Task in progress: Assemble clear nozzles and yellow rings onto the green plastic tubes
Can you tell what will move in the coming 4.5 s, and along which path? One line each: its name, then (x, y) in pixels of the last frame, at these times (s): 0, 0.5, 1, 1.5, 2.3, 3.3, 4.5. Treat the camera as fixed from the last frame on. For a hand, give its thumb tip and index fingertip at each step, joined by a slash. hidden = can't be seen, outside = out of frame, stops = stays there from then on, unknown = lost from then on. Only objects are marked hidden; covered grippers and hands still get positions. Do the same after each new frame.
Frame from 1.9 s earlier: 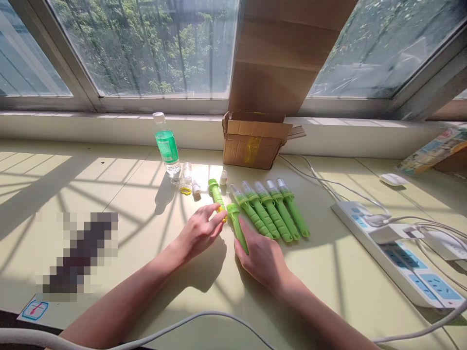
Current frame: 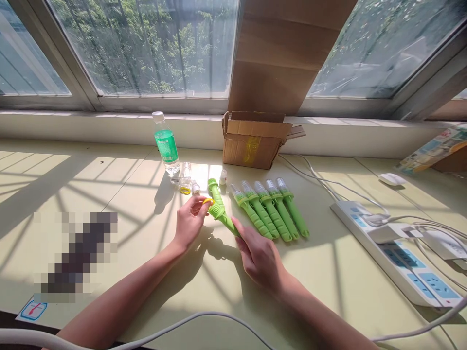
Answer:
yellow ring: (208, 201) (213, 205) stops
left hand: (212, 203)/(209, 203) (220, 212)/(216, 204) (220, 213)/(213, 209) (224, 217)/(211, 211) stops
right hand: (242, 239)/(231, 218) (243, 235)/(234, 216) (245, 234)/(236, 217) (245, 234)/(236, 217) (245, 234)/(238, 217) (245, 232)/(237, 219) (244, 228)/(234, 221)

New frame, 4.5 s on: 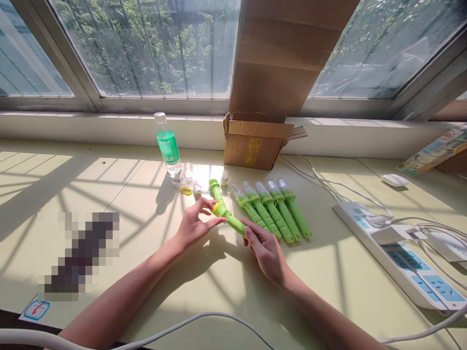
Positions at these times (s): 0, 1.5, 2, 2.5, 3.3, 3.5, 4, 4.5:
right hand: (245, 229)/(235, 221) (246, 223)/(236, 223) (240, 229)/(234, 226) (242, 227)/(234, 228) (244, 226)/(248, 240) (242, 228)/(237, 234) (240, 234)/(237, 232) (241, 229)/(239, 236)

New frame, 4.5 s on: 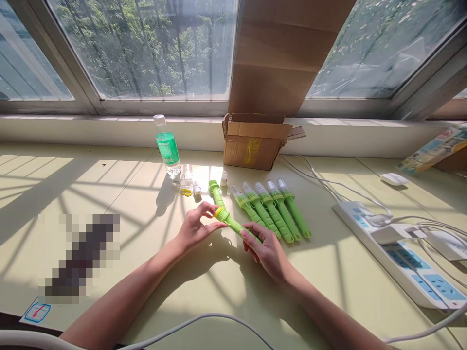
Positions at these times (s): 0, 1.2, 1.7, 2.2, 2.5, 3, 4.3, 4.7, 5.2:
right hand: (241, 230)/(239, 237) (240, 231)/(239, 231) (242, 228)/(240, 244) (244, 226)/(242, 246) (245, 226)/(243, 246) (238, 234)/(237, 226) (241, 231)/(242, 234) (238, 232)/(239, 236) (242, 228)/(240, 239)

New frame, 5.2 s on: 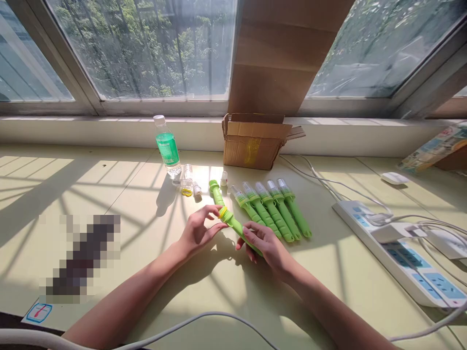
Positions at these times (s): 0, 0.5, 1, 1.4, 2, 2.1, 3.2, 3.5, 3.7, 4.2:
right hand: (243, 228)/(240, 239) (242, 228)/(245, 247) (239, 232)/(241, 245) (240, 229)/(245, 248) (241, 229)/(243, 246) (241, 229)/(244, 247) (241, 230)/(242, 249) (241, 230)/(243, 249) (242, 229)/(245, 249) (238, 233)/(239, 235)

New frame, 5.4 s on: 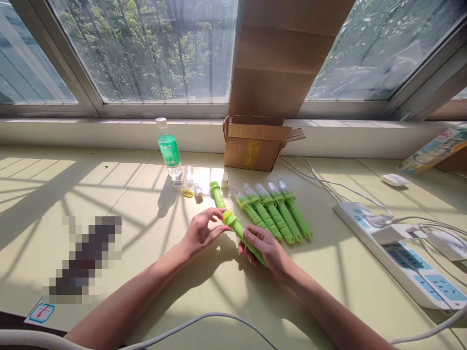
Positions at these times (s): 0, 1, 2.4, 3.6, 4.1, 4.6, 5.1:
green plastic tube: (245, 238) (246, 239) (247, 240) stops
right hand: (243, 230)/(242, 243) (240, 234)/(241, 242) (243, 230)/(240, 241) (242, 230)/(237, 243) (246, 230)/(241, 245) (239, 235)/(235, 236) (241, 232)/(237, 240)

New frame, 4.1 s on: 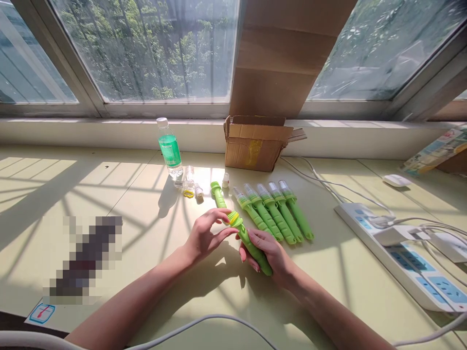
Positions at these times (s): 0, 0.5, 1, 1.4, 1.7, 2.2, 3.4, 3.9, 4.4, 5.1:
right hand: (247, 231)/(242, 246) (240, 236)/(236, 237) (242, 233)/(238, 241) (240, 238)/(235, 233) (242, 234)/(236, 238) (242, 236)/(239, 237) (242, 236)/(242, 241) (244, 231)/(241, 247) (239, 240)/(240, 250) (242, 235)/(238, 245)

